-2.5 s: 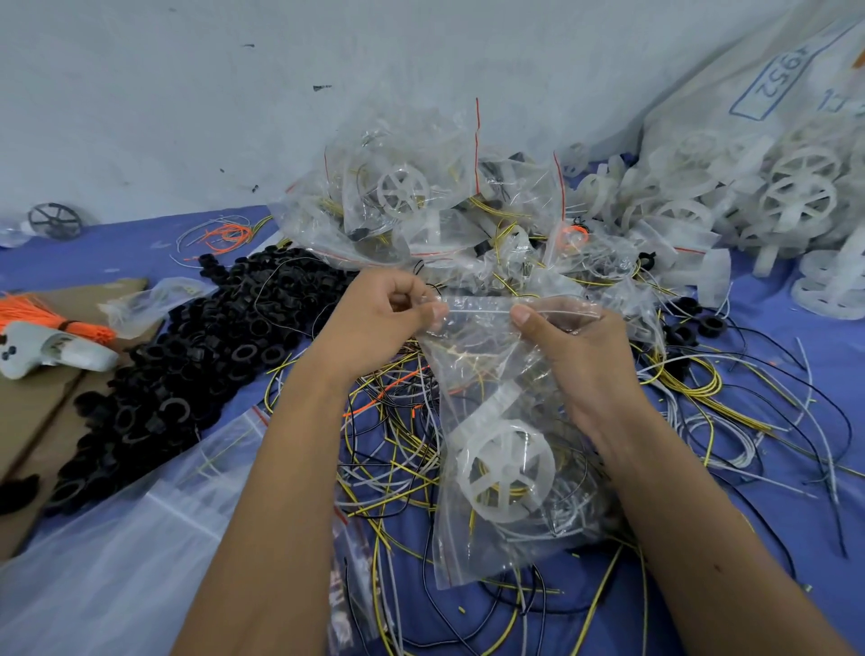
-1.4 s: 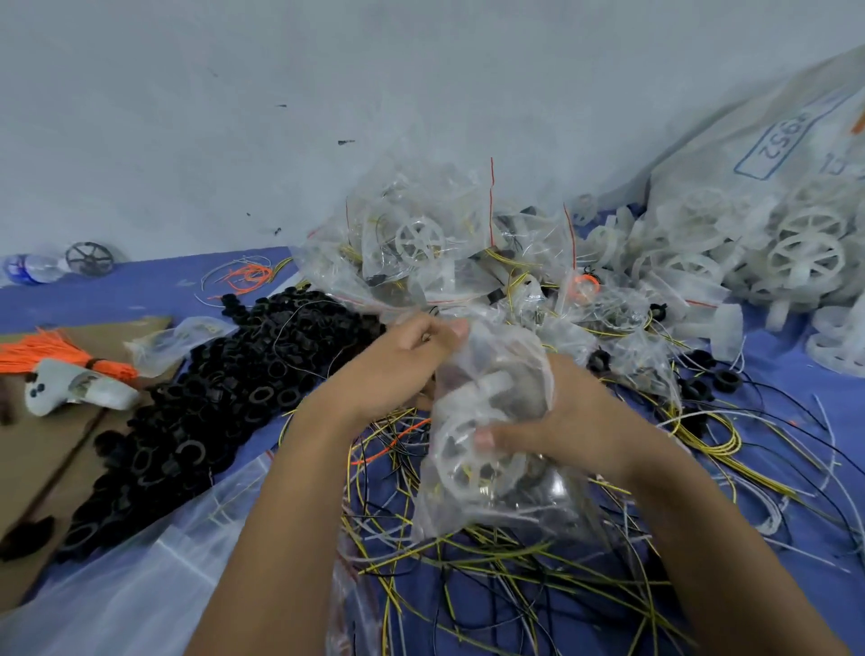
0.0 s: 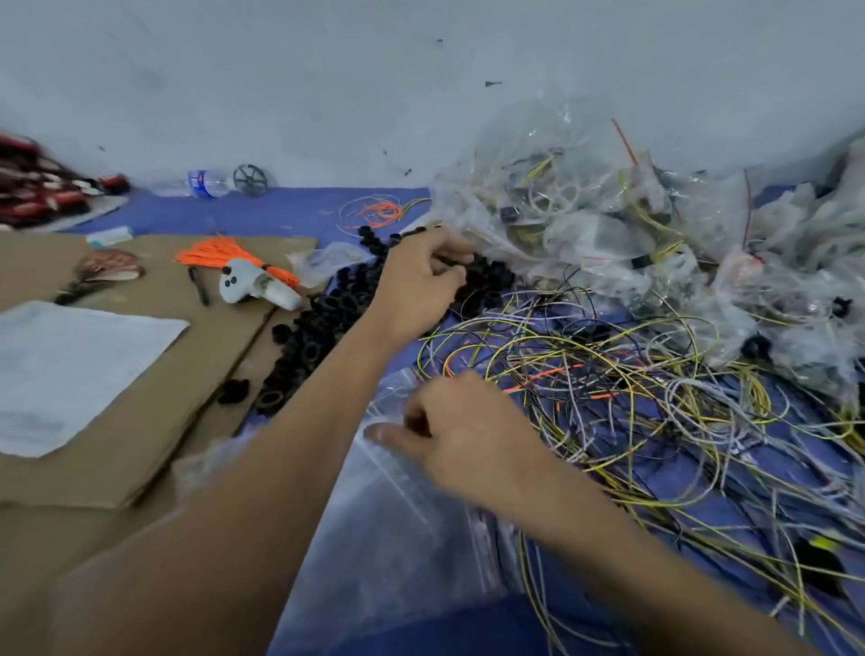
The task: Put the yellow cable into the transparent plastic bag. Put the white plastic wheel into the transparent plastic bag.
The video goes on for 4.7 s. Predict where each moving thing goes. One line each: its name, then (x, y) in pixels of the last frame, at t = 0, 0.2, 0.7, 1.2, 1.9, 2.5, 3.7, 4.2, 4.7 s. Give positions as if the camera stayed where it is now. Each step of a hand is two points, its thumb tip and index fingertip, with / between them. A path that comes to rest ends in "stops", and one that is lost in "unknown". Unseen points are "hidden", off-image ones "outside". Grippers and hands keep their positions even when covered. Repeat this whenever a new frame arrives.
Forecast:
transparent zip bag: (399, 494) (367, 505) (453, 397) (464, 408) (471, 402) (487, 396) (498, 395) (463, 393) (452, 408)
left hand: (451, 275)/(471, 255) (442, 281)/(465, 269) (532, 328)/(536, 341) (574, 346)/(549, 377) (552, 351)/(554, 373) (544, 350)/(537, 371) (472, 323)/(468, 359) (496, 305)/(475, 354) (580, 357)/(531, 366)
right hand: (365, 431)/(439, 443) (351, 485)/(380, 466) (555, 353)/(555, 365) (550, 380)/(565, 376) (578, 358)/(591, 348) (582, 360)/(601, 343) (593, 284)/(587, 294) (515, 315)/(509, 309) (518, 297)/(516, 290)

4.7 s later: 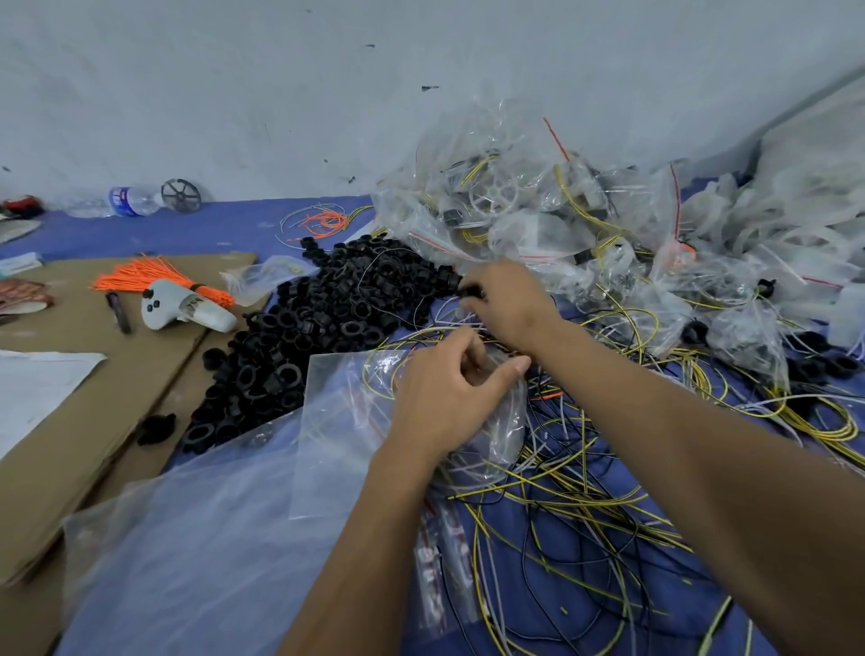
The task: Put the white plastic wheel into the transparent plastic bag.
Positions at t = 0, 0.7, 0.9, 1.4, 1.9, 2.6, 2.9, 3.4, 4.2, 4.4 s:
transparent zip bag: (392, 426) (406, 411) (419, 423) (426, 452) (452, 438) (447, 437) (434, 438) (440, 424) (445, 410) (447, 409)
small black plastic ring: (469, 289) (465, 353) (464, 376) (460, 448) (475, 443) (446, 406) (431, 408) hidden hidden hidden
left hand: (525, 357)/(478, 371) (500, 332)/(491, 357) (489, 311)/(497, 343) (365, 326)/(395, 345) (377, 321)/(405, 344) (383, 310)/(406, 336) (386, 312)/(410, 339) (413, 304)/(435, 334) (456, 365)/(462, 359) (438, 375)/(449, 368)
right hand: (464, 300)/(462, 293) (506, 394)/(492, 397) (488, 411)/(498, 406) (475, 372)/(466, 395) (492, 391)/(476, 360) (493, 416)/(473, 394) (499, 435)/(454, 389) (510, 438)/(475, 359) (524, 406)/(486, 356) (522, 404)/(487, 348)

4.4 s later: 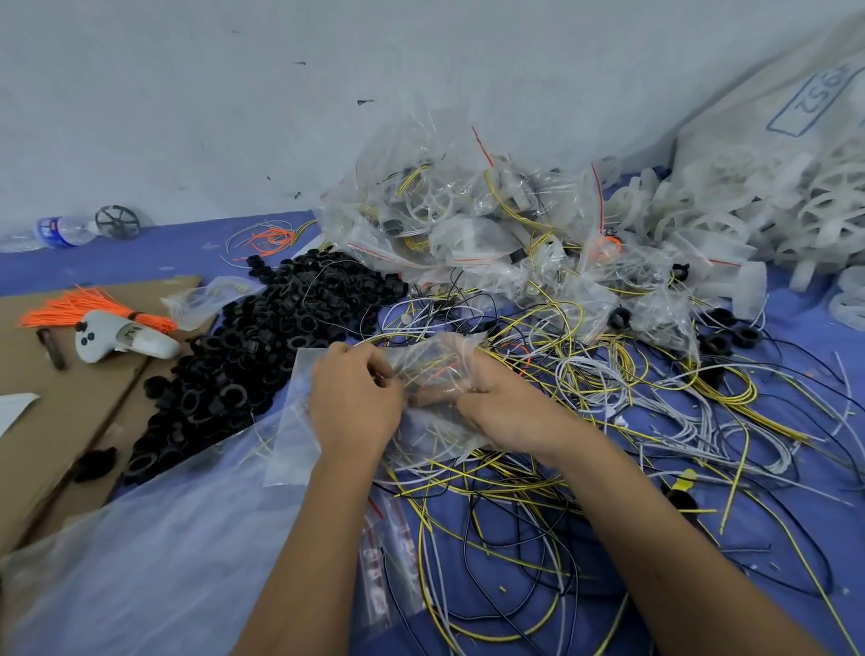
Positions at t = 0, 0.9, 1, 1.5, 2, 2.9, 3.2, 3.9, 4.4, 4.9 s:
transparent zip bag: (392, 413) (391, 414) (391, 414) (391, 414) (419, 419) (403, 421) (405, 401) (401, 369) (413, 391) (427, 390)
white plastic wheel: (746, 291) (746, 291) (746, 291) (761, 288) (551, 283) (538, 333) (493, 324) (421, 360) (381, 401) (388, 401)
left hand: (383, 380)/(392, 373) (522, 303)/(505, 326) (582, 296)/(564, 314) (600, 327)/(594, 315) (471, 346)/(458, 352) (483, 350)/(469, 360) (448, 333)/(450, 330) (538, 322)/(530, 315) (542, 325)/(528, 320) (552, 313)/(537, 311)
right hand: (462, 400)/(426, 350) (572, 300)/(567, 318) (659, 286)/(648, 293) (728, 316)/(730, 298) (576, 279)/(584, 259) (557, 319)/(560, 307) (518, 331)/(522, 315) (478, 381)/(476, 362) (487, 384)/(469, 390) (576, 326)/(563, 316)

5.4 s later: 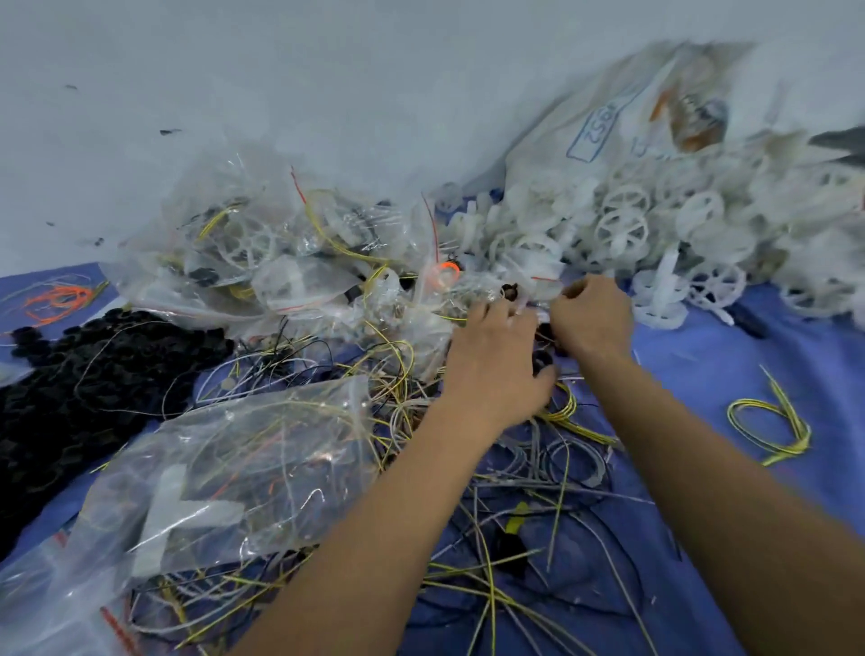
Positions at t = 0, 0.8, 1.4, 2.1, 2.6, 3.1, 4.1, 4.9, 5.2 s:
transparent zip bag: (236, 480) (236, 480) (249, 475) (204, 479) (218, 489) (189, 489) (172, 486) stops
white plastic wheel: (169, 519) (169, 519) (204, 522) (145, 534) (89, 545) (93, 492) stops
white plastic wheel: (660, 310) (590, 318) (322, 329) hidden hidden (136, 465) (144, 456) (158, 448) (158, 448)
coiled white cable: hidden hidden (418, 421) (418, 421) (418, 421) (418, 421) (427, 411) (414, 378) (356, 403)
left hand: (554, 364)/(529, 323) (585, 355)/(571, 349) (281, 382)/(273, 385) (320, 370)/(315, 372) (361, 377)/(358, 377) (307, 392)/(305, 396) (279, 378)/(274, 392) (341, 365)/(362, 389) (340, 385)/(342, 386)
right hand: (567, 303)/(566, 313) (570, 330)/(593, 322) (336, 314)/(337, 318) (297, 466)/(281, 472) unknown

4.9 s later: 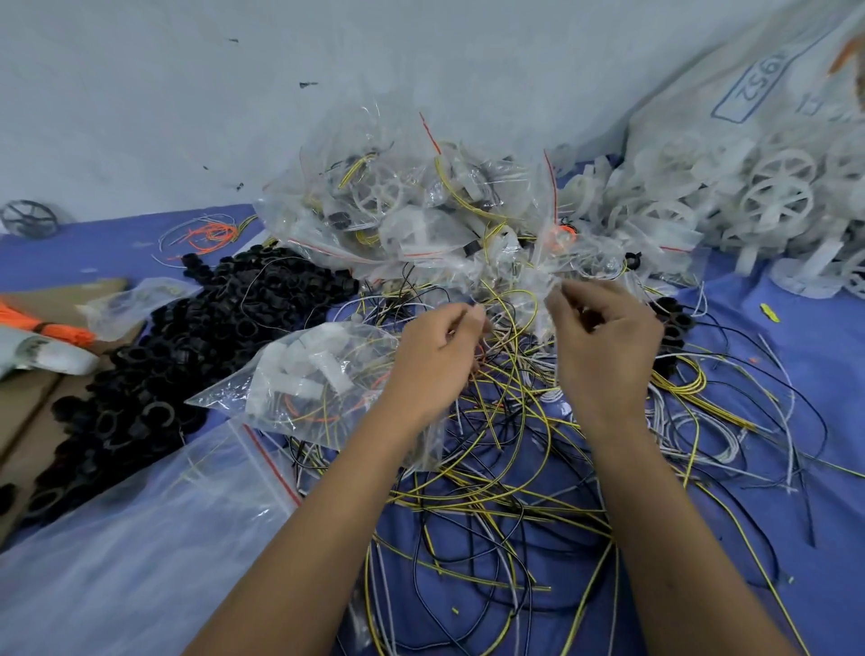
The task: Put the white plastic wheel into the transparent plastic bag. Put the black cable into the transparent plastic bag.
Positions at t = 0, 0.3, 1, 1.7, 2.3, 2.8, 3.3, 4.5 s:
transparent zip bag: (331, 390) (331, 390) (331, 390) (329, 390) (330, 383) (332, 386) (371, 401) (380, 390)
white plastic wheel: (270, 381) (270, 381) (270, 381) (272, 381) (266, 381) (269, 385) hidden (313, 390)
white plastic wheel: (322, 357) (322, 357) (322, 357) (320, 355) (312, 356) (304, 356) hidden (367, 369)
coiled white cable: (551, 325) (495, 340) (486, 321) (518, 296) (449, 356) (415, 388) (397, 418) (404, 415)
left hand: (479, 305)/(492, 331) (476, 324)/(478, 325) (462, 308)/(464, 315) (429, 370)/(417, 363) (416, 325)/(408, 332) (445, 322)/(438, 316) (448, 281)/(442, 313) (622, 341)/(616, 342)
right hand: (552, 289)/(548, 285) (483, 333)/(478, 321) (516, 305)/(494, 310) (569, 276)/(550, 271) (473, 322)/(463, 326) (423, 359)/(416, 367) (417, 396)/(400, 377) (680, 371)/(661, 369)

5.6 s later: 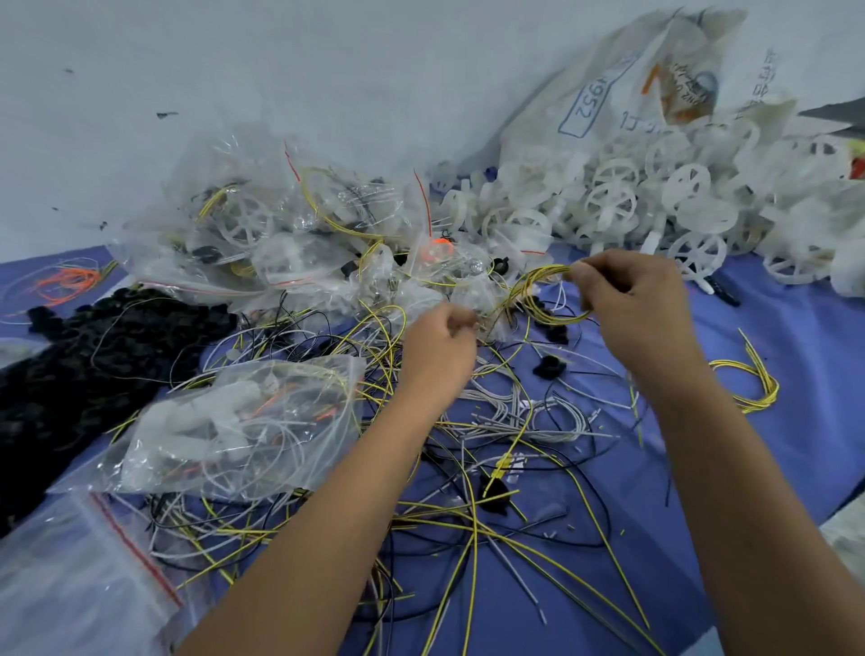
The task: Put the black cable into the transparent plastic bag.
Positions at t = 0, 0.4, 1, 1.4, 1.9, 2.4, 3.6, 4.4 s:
transparent zip bag: (232, 433) (232, 433) (227, 423) (203, 434) (229, 448) (216, 444) (180, 444) (203, 461)
small black plastic ring: hidden hidden hidden hidden hidden hidden (75, 508) (77, 557)
white plastic wheel: (151, 446) (151, 446) hidden hidden hidden (118, 449) (92, 468) hidden
white plastic wheel: (219, 410) (219, 410) hidden hidden hidden hidden (149, 414) hidden
coiled white cable: (268, 453) (268, 453) (245, 434) (228, 443) (261, 456) (247, 453) hidden hidden
coiled yellow cable: (545, 295) (515, 288) (330, 299) (319, 374) (320, 390) (314, 393) hidden (163, 476)
left hand: (464, 327)/(480, 316) (472, 284)/(468, 322) (263, 356)/(258, 354) (273, 355)/(251, 349) (297, 382)/(292, 377) (295, 360)/(284, 358) (335, 344)/(329, 339) (179, 344)/(211, 389)
right hand: (580, 262)/(568, 281) (556, 263)/(536, 278) (374, 285)/(370, 295) (360, 325)/(363, 332) (346, 346)/(344, 358) (345, 363)/(335, 371) (310, 410)/(276, 452) (257, 441)/(257, 456)

